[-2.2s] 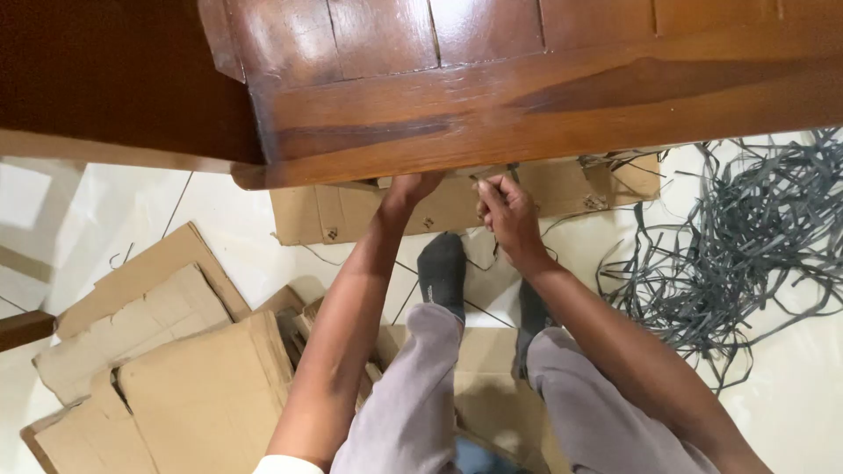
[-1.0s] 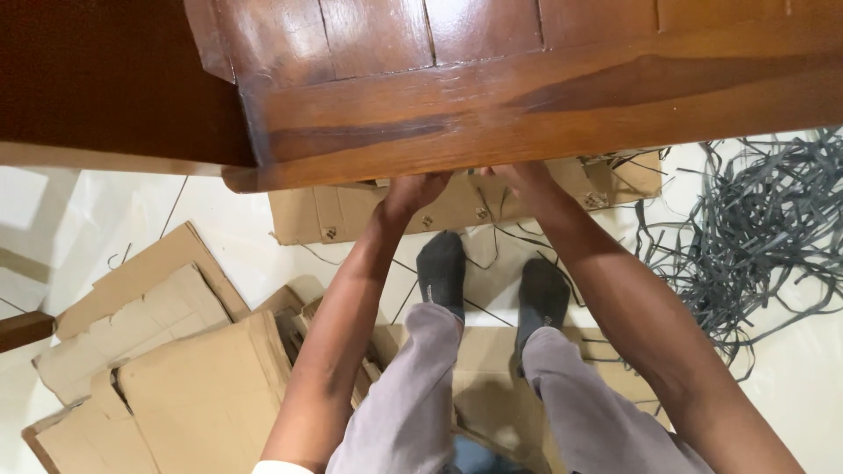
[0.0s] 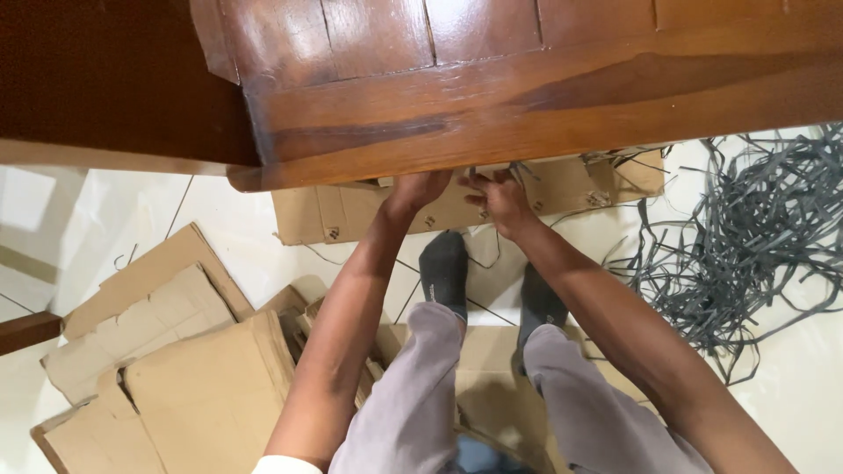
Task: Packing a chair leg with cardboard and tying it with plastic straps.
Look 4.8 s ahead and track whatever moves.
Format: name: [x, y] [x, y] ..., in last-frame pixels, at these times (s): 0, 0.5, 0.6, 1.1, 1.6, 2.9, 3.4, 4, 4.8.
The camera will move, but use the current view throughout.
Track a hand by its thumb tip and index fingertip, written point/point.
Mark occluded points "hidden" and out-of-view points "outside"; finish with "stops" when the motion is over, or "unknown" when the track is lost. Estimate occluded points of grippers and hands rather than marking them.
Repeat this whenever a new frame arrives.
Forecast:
left hand: [450, 152]/[454, 139] [449, 153]/[449, 142] [448, 154]/[448, 142] [447, 153]/[444, 141] [458, 159]/[452, 144] [461, 161]/[459, 145] [459, 157]/[455, 140] [463, 167]/[462, 146] [453, 158]/[449, 140]
right hand: [473, 178]/[475, 163] [474, 175]/[468, 174] [475, 174]/[470, 183] [475, 178]/[465, 181] [475, 191]/[479, 199] [480, 157]/[486, 153] [477, 167]/[477, 158] [477, 165]/[474, 170] [479, 169]/[479, 168]

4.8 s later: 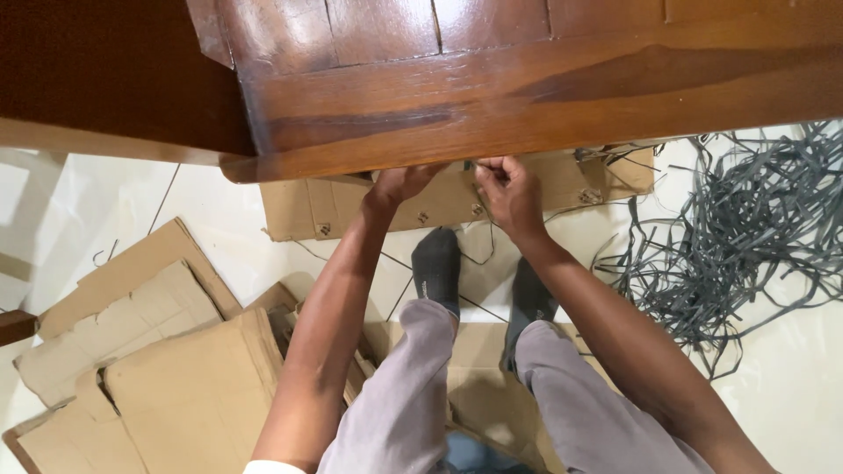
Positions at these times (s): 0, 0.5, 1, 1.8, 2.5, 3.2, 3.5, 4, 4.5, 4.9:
right hand: [479, 168]/[478, 166] [479, 180]/[483, 181] [479, 186]/[484, 187] [481, 188]/[479, 187] [475, 161]/[479, 153] [472, 160]/[476, 159] [477, 159]/[480, 159] [475, 158]/[481, 155] [474, 160]/[481, 155] [472, 168]/[472, 166]

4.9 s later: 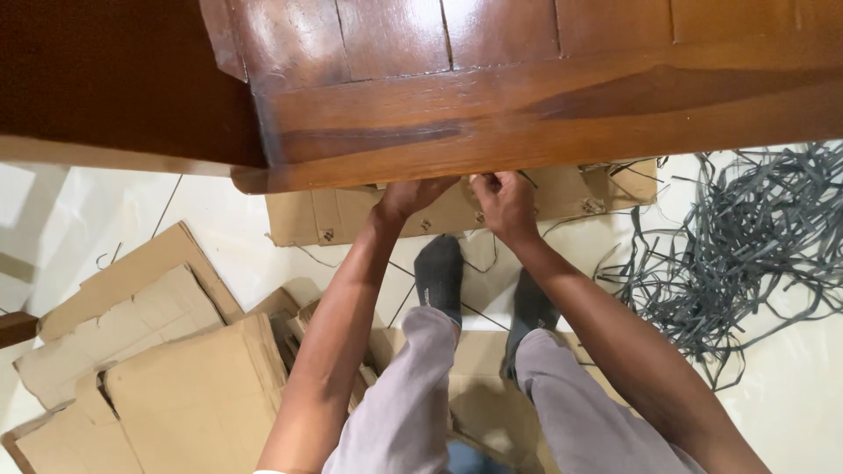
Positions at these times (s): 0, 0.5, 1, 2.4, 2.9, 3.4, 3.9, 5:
left hand: [459, 169]/[457, 154] [451, 166]/[456, 156] [459, 165]/[457, 156] [461, 166]/[455, 148] [470, 168]/[460, 145] [470, 195]/[466, 183] [503, 297]/[503, 287] [531, 310]/[532, 302]
right hand: [474, 175]/[473, 173] [474, 171]/[474, 176] [473, 174]/[477, 168] [477, 215]/[479, 208] [475, 271]/[477, 269] [488, 272]/[484, 267] [586, 280]/[586, 276] [663, 291]/[664, 269]

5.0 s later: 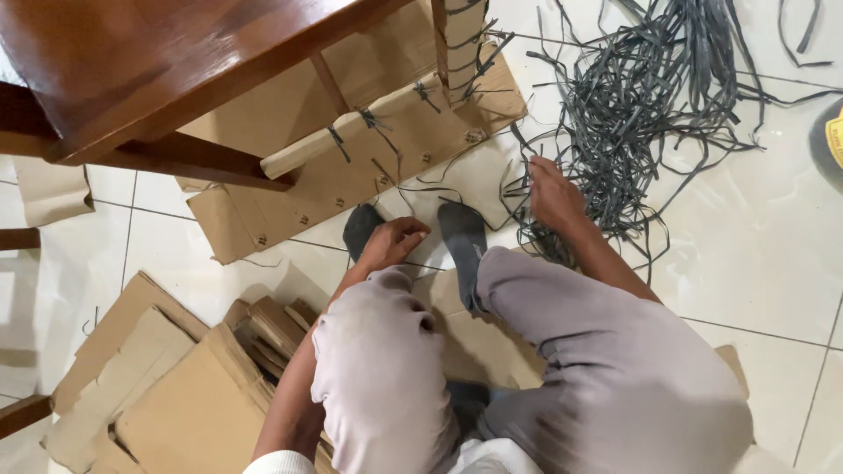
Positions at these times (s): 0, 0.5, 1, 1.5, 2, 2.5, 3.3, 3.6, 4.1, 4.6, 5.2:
short dark plastic strap: [523, 142] [431, 168] [243, 175] [185, 206] [198, 153] [282, 172] [340, 187] [354, 202] [363, 217] [349, 224] [348, 220]
left hand: [421, 236]/[425, 231] [426, 180]/[428, 137] [241, 177]/[256, 184] [114, 169]/[139, 167] [169, 141]/[197, 158] [263, 178]/[261, 178] [307, 174]/[291, 165] [321, 168]/[309, 162] [341, 167]/[318, 144] [333, 157]/[313, 137] [308, 153]/[298, 135]
right hand: [533, 185]/[529, 166] [456, 173]/[430, 173] [289, 187]/[258, 147] [172, 197]/[157, 170] [226, 170]/[233, 171] [302, 160]/[316, 152] [346, 199]/[357, 194] [359, 207]/[369, 204] [347, 165]/[340, 168] [326, 154]/[327, 172] [336, 159]/[334, 180]

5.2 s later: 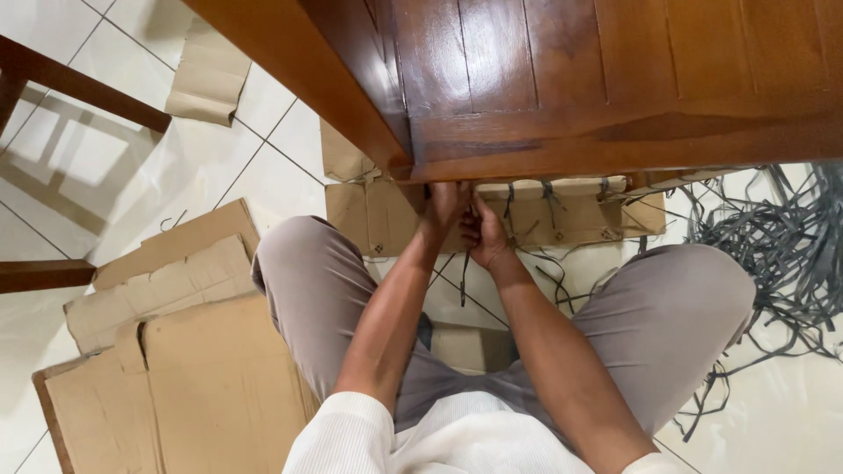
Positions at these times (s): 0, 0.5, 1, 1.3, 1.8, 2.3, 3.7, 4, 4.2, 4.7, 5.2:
short dark plastic strap: [468, 250] [464, 199] [466, 181] [471, 178] [459, 178] [462, 189] stops
left hand: [469, 180]/[468, 162] [460, 187]/[458, 182] [462, 191]/[464, 187] [463, 192]/[468, 182] [460, 184]/[457, 181] [460, 181]/[456, 174] [459, 189]/[458, 189] [458, 198]/[454, 199] [457, 198]/[457, 200] [453, 200]/[453, 202] [458, 204]/[454, 201]
right hand: [478, 192]/[467, 208] [456, 211]/[457, 204] [472, 167]/[476, 174] [474, 164]/[473, 171] [498, 155]/[478, 163] [479, 200]/[468, 192] [470, 210]/[463, 207] [463, 219]/[463, 222] [454, 232]/[456, 233] [436, 278]/[442, 279] [475, 214]/[476, 214]

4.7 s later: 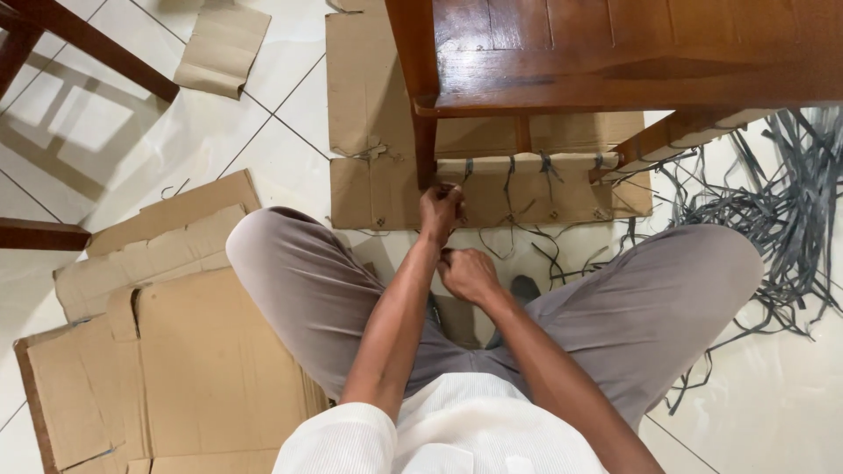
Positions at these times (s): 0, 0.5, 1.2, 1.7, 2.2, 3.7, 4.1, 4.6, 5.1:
left hand: [458, 187]/[457, 189] [464, 190]/[460, 188] [472, 209]/[468, 202] [477, 174]/[471, 172] [467, 181]/[472, 173] [466, 186]/[468, 172] [468, 175]/[461, 175] [472, 177]/[473, 171] [463, 163]/[456, 163]
right hand: [439, 262]/[444, 264] [480, 201]/[481, 201] [482, 180]/[479, 182] [477, 188]/[469, 184] [478, 179]/[472, 184] [479, 182]/[470, 182] [483, 179]/[476, 179] [482, 177]/[475, 179] [474, 184]/[474, 182]

